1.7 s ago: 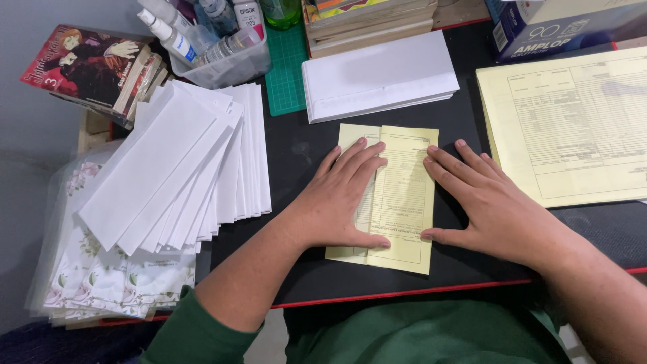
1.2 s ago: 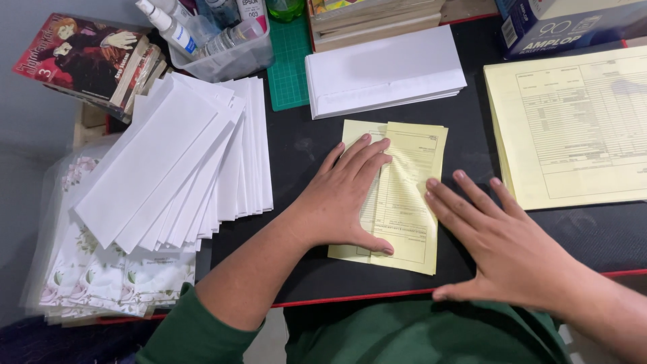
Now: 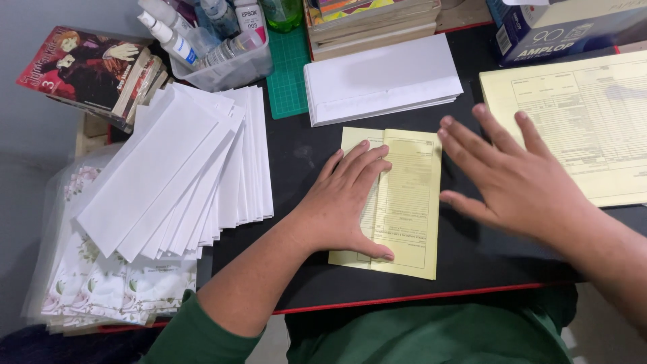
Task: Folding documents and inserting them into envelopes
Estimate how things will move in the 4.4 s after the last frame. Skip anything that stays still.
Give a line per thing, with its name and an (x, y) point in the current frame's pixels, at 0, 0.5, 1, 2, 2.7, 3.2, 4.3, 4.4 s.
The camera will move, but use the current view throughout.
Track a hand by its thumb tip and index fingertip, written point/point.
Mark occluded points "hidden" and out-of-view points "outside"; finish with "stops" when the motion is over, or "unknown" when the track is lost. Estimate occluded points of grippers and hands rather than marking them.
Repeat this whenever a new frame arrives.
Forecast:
yellow printed form: (389, 203) (390, 204) (391, 202) (393, 197) (400, 199) (415, 201) stops
left hand: (392, 261)/(390, 165) (387, 280)/(392, 154) (388, 270)/(384, 137) (361, 176)/(348, 162) (385, 183)/(362, 174) (416, 229)/(420, 160) (401, 260)/(396, 140) (400, 264)/(396, 138)
right hand: (444, 200)/(441, 131) (431, 185)/(449, 124) (424, 175)/(434, 100) (451, 264)/(404, 216) (428, 237)/(414, 181) (434, 191)/(432, 164) (419, 222)/(419, 172) (419, 220)/(416, 174)

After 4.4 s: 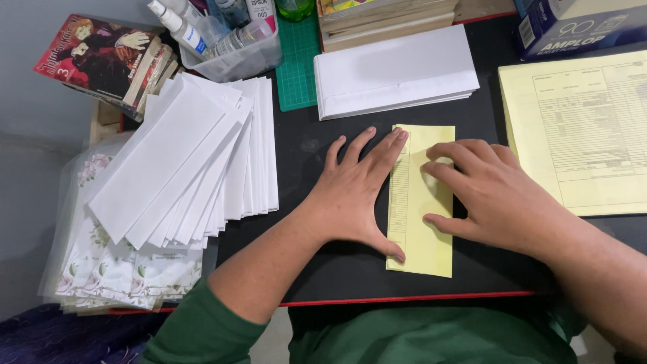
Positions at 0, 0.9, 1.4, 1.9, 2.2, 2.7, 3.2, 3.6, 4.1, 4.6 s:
yellow printed form: (421, 200) (421, 203) (422, 204) (422, 201) (420, 213) (406, 156) (446, 145) (547, 65) (567, 58) (561, 56)
white envelope: (396, 70) (396, 70) (396, 70) (396, 70) (396, 70) (396, 70) (396, 70) (396, 70) (401, 74) (359, 195)
left hand: (403, 263)/(404, 135) (406, 266)/(398, 131) (411, 298)/(398, 199) (411, 281)/(374, 270) (417, 216)/(382, 161) (392, 165)/(374, 129) (405, 168)/(403, 144) (375, 122)/(377, 73) (356, 115)/(373, 117) (334, 141)/(370, 150)
right hand: (424, 220)/(423, 172) (423, 180)/(393, 144) (424, 171)/(391, 132) (417, 169)/(416, 116) (439, 167)/(429, 121) (453, 162)/(457, 96) (467, 142)/(444, 102) (534, 85)/(549, 43) (554, 81)/(568, 32) (558, 80)/(567, 31)

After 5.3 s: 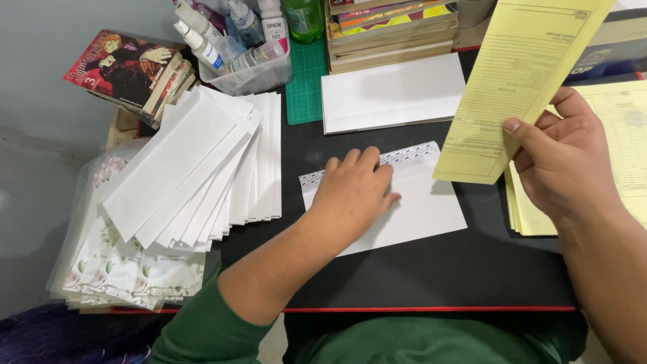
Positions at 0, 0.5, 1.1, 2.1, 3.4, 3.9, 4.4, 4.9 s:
yellow printed form: (516, 81) (506, 78) (463, 88) (444, 151) (482, 122) (481, 125) (497, 134) (496, 140)
white envelope: (384, 200) (383, 204) (385, 207) (417, 210) (409, 122) (418, 125) (426, 137) (420, 149)
left hand: (386, 194)/(379, 179) (413, 257)/(386, 195) (406, 256)/(403, 193) (401, 226)/(474, 205) (392, 146)/(396, 114) (399, 154)/(406, 124) (406, 165)/(411, 137) (396, 158)/(400, 123)
right hand: (511, 121)/(529, 95) (507, 116)/(521, 93) (476, 127)/(486, 78) (464, 179)/(458, 158) (483, 141)/(470, 117) (484, 142)/(469, 121) (499, 143)/(494, 118) (495, 135)/(489, 115)

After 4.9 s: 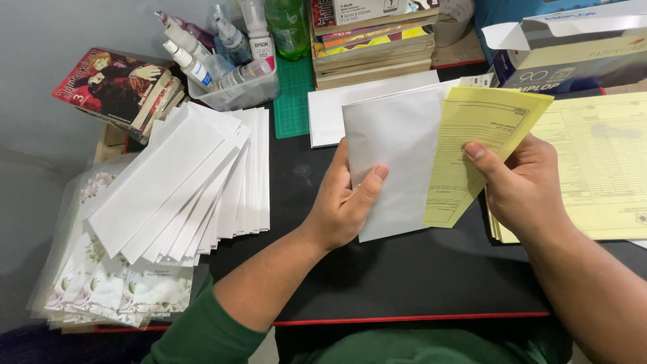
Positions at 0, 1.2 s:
yellow printed form: (475, 152) (455, 182)
white envelope: (401, 162) (374, 198)
left hand: (379, 170)/(383, 136) (348, 161)/(367, 111)
right hand: (473, 147)/(468, 128) (453, 174)/(448, 156)

